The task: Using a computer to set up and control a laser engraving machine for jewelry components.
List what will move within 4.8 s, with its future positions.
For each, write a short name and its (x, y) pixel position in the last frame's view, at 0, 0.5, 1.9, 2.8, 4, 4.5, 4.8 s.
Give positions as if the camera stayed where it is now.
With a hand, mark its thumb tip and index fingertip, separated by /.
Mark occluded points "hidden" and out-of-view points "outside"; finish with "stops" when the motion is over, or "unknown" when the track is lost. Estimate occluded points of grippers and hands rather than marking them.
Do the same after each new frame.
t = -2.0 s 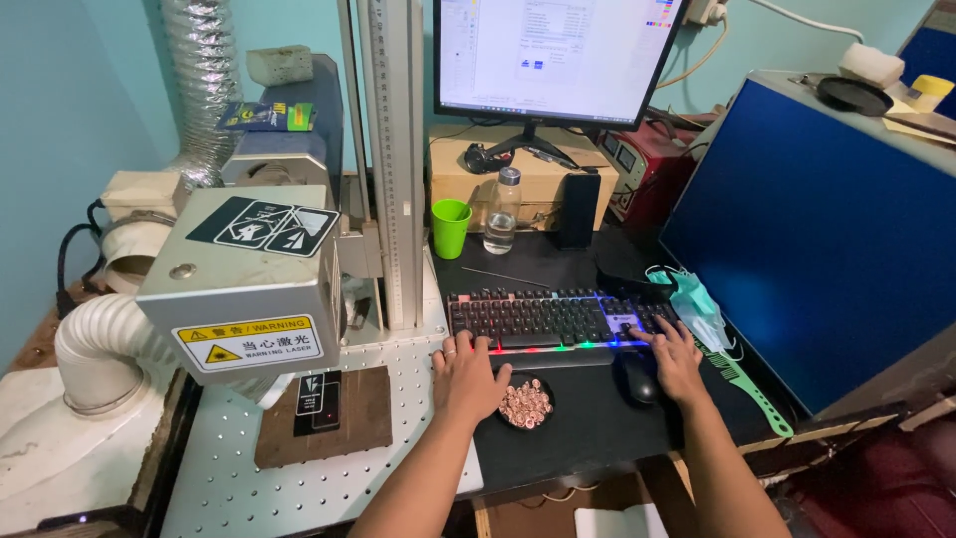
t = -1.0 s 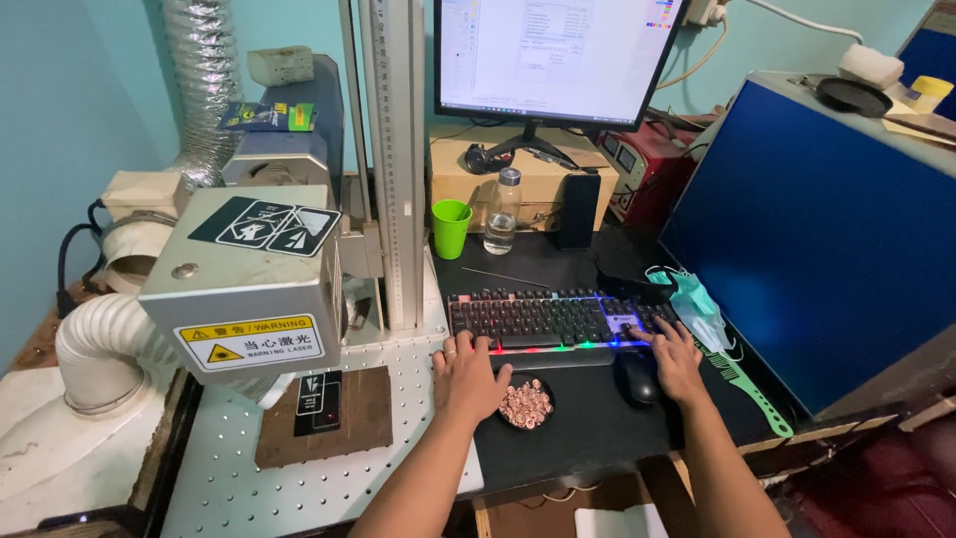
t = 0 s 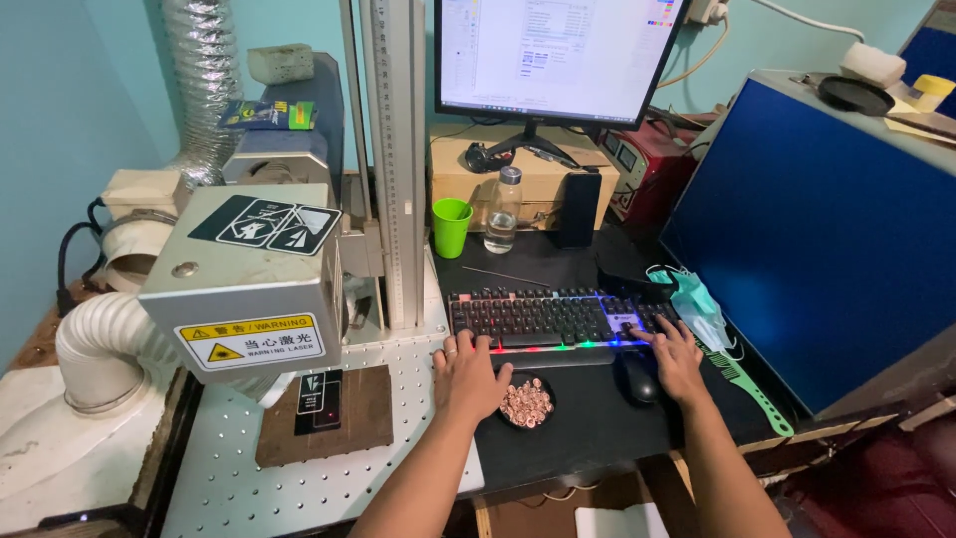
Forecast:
right hand: (659, 329)/(632, 327) (658, 329)/(633, 326) (679, 333)/(653, 320) (619, 374)/(637, 350) stops

